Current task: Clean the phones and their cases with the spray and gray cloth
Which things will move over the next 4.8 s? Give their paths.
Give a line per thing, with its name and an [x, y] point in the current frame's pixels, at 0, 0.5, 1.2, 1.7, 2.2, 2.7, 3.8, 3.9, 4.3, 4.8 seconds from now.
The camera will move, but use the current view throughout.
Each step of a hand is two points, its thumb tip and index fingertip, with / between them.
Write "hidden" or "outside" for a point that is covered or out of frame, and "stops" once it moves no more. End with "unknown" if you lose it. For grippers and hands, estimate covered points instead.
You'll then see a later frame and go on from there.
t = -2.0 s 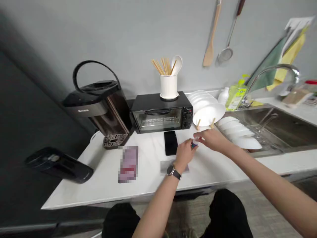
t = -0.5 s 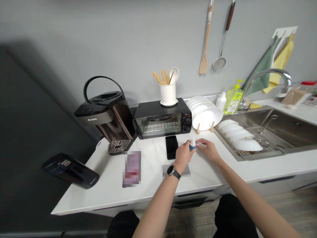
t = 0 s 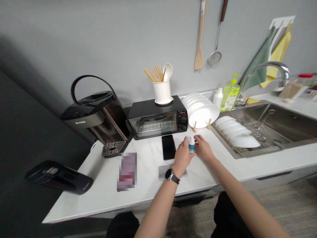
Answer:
gray cloth: [164, 171] [171, 172] [172, 169] [170, 168] [166, 169] [164, 171] [168, 181] [168, 185] [168, 183] [172, 178]
left hand: [194, 153]/[189, 138] [168, 191]/[171, 175] [162, 171]/[164, 169] [162, 166]/[166, 167] [164, 166]/[166, 170] [163, 166]/[167, 165] [170, 200]/[173, 188] [163, 187]/[168, 178] [163, 187]/[165, 170] [161, 182]/[165, 167]
right hand: [195, 144]/[191, 139] [182, 185]/[175, 174] [182, 164]/[182, 166] [177, 165]/[174, 165] [169, 167]/[168, 169] [167, 169]/[165, 168] [176, 171]/[170, 169] [171, 174]/[166, 170] [175, 171]/[169, 168] [190, 177]/[185, 180]

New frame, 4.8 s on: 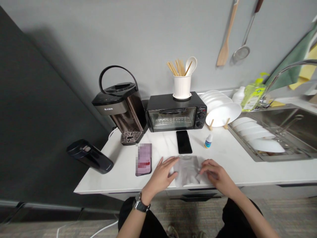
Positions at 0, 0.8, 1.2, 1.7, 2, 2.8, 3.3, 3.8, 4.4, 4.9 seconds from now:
small white spray bottle with blue label: [209, 141] [209, 141] [209, 141] [205, 177] [216, 183] hidden hidden hidden hidden [218, 140]
gray cloth: [187, 171] [186, 169] [192, 167] [192, 160] [194, 162] [191, 163] stops
left hand: [176, 172]/[181, 159] [183, 181]/[189, 163] [184, 181]/[188, 163] [200, 178]/[198, 169] [207, 182]/[202, 181] [183, 175]/[182, 155] [179, 167]/[177, 151] [177, 164]/[177, 152] [174, 163]/[177, 152] [174, 156]/[174, 148]
right hand: [206, 171]/[200, 174] [189, 166]/[183, 157] [206, 154]/[204, 150] [202, 177]/[200, 176] [211, 184]/[207, 181] [196, 163]/[188, 155] [196, 163]/[189, 158] [196, 163]/[189, 159] [198, 162]/[190, 159] [213, 141]/[218, 129]

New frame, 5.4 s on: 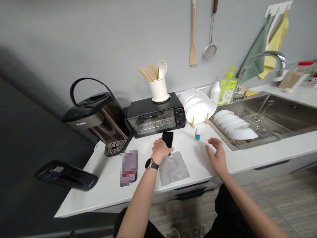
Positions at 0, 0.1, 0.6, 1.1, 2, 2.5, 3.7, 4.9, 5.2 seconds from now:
gray cloth: [174, 169] [174, 169] [174, 169] [174, 169] [174, 169] [174, 169] [174, 169] [182, 161] [182, 154]
black smartphone: [167, 139] [167, 140] [177, 172] [178, 180] [181, 179] [183, 177] [170, 141] [165, 144] [165, 144]
translucent gray phone case with black rim: hidden hidden [177, 173] [179, 181] [182, 179] [185, 175] [190, 174] [160, 173] [177, 165]
left hand: [172, 149]/[162, 140] [168, 152]/[162, 142] [167, 184]/[168, 164] [170, 190]/[172, 167] [175, 193]/[172, 161] [181, 193]/[174, 156] [170, 147]/[169, 137] [157, 183]/[150, 164] [177, 175]/[170, 155]
right hand: [207, 145]/[210, 138] [204, 149]/[204, 145] [181, 153]/[173, 156] [182, 159]/[178, 166] [192, 171]/[180, 166] [194, 165]/[184, 158] [204, 164]/[199, 159] [193, 152]/[193, 155] [189, 160]/[189, 162]

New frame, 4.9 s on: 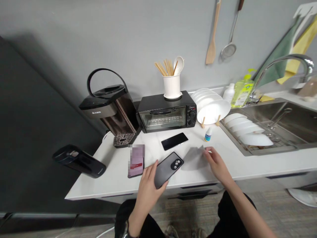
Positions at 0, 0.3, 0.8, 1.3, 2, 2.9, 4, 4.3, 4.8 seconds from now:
gray cloth: [194, 159] [194, 152] [178, 162] [181, 163] [179, 164] [197, 156] [188, 163] [188, 155] [195, 157]
translucent gray phone case with black rim: [168, 169] [185, 163] [188, 163] [191, 162] [189, 162] [185, 162] [187, 162] [183, 165] [185, 164]
left hand: [164, 179]/[158, 159] [184, 173]/[179, 152] [177, 175]/[174, 152] [179, 176]/[177, 153] [176, 175]/[175, 153] [182, 177]/[176, 151] stops
right hand: [204, 151]/[203, 155] [199, 159]/[199, 161] [173, 184]/[170, 172] [176, 178]/[175, 167] [173, 185]/[170, 174] [195, 167]/[193, 160] [189, 179]/[185, 171] [181, 172]/[183, 160] [193, 169]/[193, 157]

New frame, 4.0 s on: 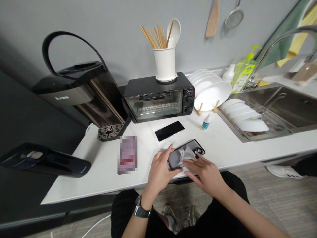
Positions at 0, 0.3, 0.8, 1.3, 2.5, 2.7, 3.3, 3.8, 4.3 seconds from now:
gray cloth: [186, 155] [185, 147] [193, 148] [192, 150] [195, 149] [187, 148] [185, 148] [192, 146] [193, 148]
translucent gray phone case with black rim: [184, 154] [179, 158] [182, 156] [182, 157] [183, 157] [180, 158] [180, 159] [182, 157] [182, 157]
right hand: [186, 172]/[183, 163] [178, 164]/[180, 152] [191, 161]/[191, 148] [192, 166]/[189, 156] [193, 165]/[191, 155] [181, 165]/[181, 154] [181, 165]/[181, 153] [190, 159]/[189, 149] [193, 163]/[191, 153]

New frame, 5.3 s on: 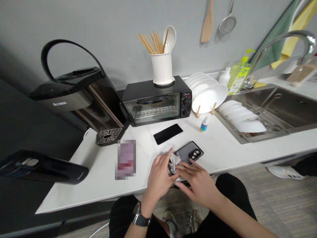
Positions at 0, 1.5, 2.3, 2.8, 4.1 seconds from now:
gray cloth: [174, 161] [178, 150] [178, 159] [175, 161] [193, 146]
right hand: [175, 184]/[173, 172] [174, 173]/[175, 158] [185, 172]/[179, 165] [179, 178]/[176, 169] [189, 160]/[189, 149]

